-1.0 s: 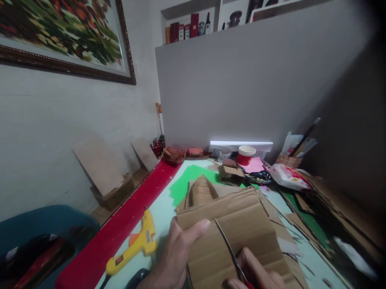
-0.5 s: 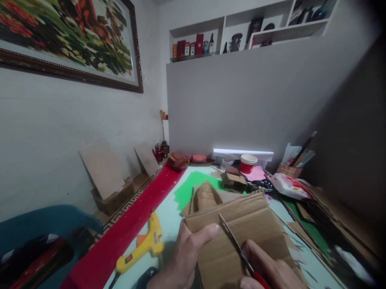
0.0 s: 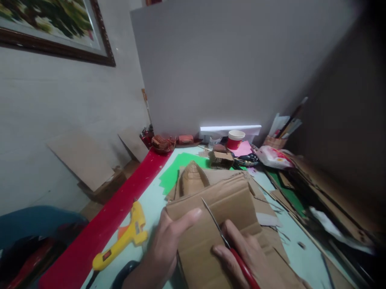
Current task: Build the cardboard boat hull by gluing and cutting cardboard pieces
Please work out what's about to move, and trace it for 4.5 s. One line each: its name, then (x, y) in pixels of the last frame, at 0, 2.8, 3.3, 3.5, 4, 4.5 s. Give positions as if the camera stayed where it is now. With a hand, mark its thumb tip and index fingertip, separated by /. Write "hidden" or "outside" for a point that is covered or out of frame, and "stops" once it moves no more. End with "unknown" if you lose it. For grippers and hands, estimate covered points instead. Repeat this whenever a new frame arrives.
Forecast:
red-handled scissors: hidden (244, 217) (305, 190) (381, 154) (260, 195) (276, 214)
narrow cardboard strip: (198, 245) hidden hidden hidden (203, 257) (211, 250)
wide creased cardboard sheet: (235, 210) (234, 218) (290, 221) (353, 182) (321, 188) (321, 188)

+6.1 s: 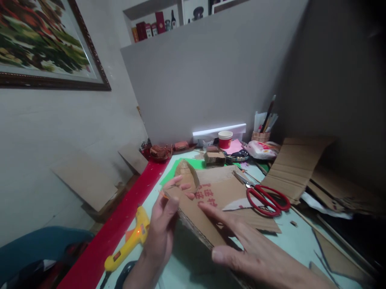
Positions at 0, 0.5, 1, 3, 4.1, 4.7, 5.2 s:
narrow cardboard strip: (202, 227) (201, 225) (211, 227) (178, 197) (221, 184) stops
right hand: (208, 250)/(203, 205) (210, 243)/(200, 206) (209, 223)/(208, 192) (185, 187)/(191, 195) (222, 216)/(213, 200) (224, 212)/(216, 205) (233, 214)/(231, 226)

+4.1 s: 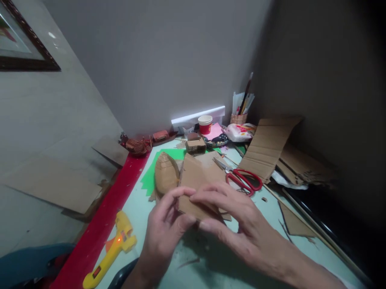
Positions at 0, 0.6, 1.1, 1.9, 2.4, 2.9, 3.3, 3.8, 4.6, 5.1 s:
left hand: (197, 208)/(194, 193) (197, 213)/(194, 190) (197, 212)/(194, 189) (186, 206)/(185, 208) (196, 215)/(193, 227) (201, 218)/(198, 228) (200, 219)/(196, 229) (201, 220)/(196, 229) (200, 217)/(199, 233) (202, 219)/(201, 236)
right hand: (198, 222)/(188, 205) (200, 215)/(193, 209) (209, 217)/(208, 229) (207, 213)/(209, 228) (200, 223)/(208, 232) (206, 224)/(210, 241) (203, 214)/(213, 233) (204, 215)/(212, 230) (203, 215)/(211, 228) (205, 216)/(214, 226)

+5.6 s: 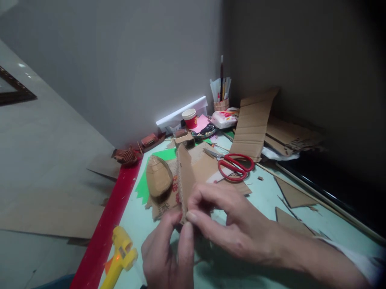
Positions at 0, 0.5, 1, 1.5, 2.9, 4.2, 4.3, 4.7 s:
narrow cardboard strip: (186, 183) (186, 183) (185, 190) (183, 193) (170, 207) (189, 158) (182, 159) (167, 138)
left hand: (183, 217)/(190, 221) (184, 224)/(195, 235) (184, 226)/(193, 239) (181, 226)/(187, 244) (172, 222)/(171, 253) (174, 122)/(182, 160) (167, 126)/(183, 161) (152, 138)/(166, 171)
right hand: (190, 213)/(197, 225) (190, 217)/(200, 224) (185, 222)/(202, 225) (180, 224)/(198, 223) (183, 232)/(191, 253) (178, 115)/(197, 153) (176, 109)/(193, 153) (158, 150)/(197, 165)

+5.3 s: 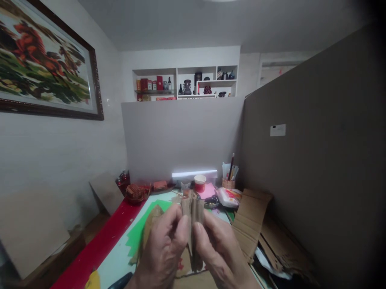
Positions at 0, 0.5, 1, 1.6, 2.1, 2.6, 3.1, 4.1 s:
narrow cardboard strip: (193, 222) (192, 225) (198, 216) (193, 215) (193, 236) (195, 237) (195, 215) (198, 232)
left hand: (187, 213)/(182, 233) (187, 208)/(181, 228) (191, 219)/(193, 233) (185, 217)/(189, 223) unknown
right hand: (193, 222)/(183, 233) (195, 217)/(189, 235) (191, 222)/(202, 237) (199, 219)/(204, 242) (203, 208)/(207, 231) (206, 207)/(207, 227) (197, 217)/(192, 232) (219, 219)/(200, 220)

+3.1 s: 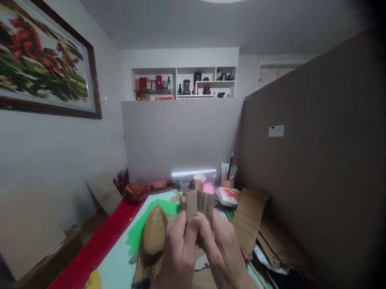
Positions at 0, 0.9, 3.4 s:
narrow cardboard strip: (197, 213) (201, 229) (201, 210)
left hand: (197, 212)/(200, 215) (181, 204)/(194, 219) unknown
right hand: (200, 215)/(195, 230) (221, 217)/(202, 218) (215, 221)/(214, 236)

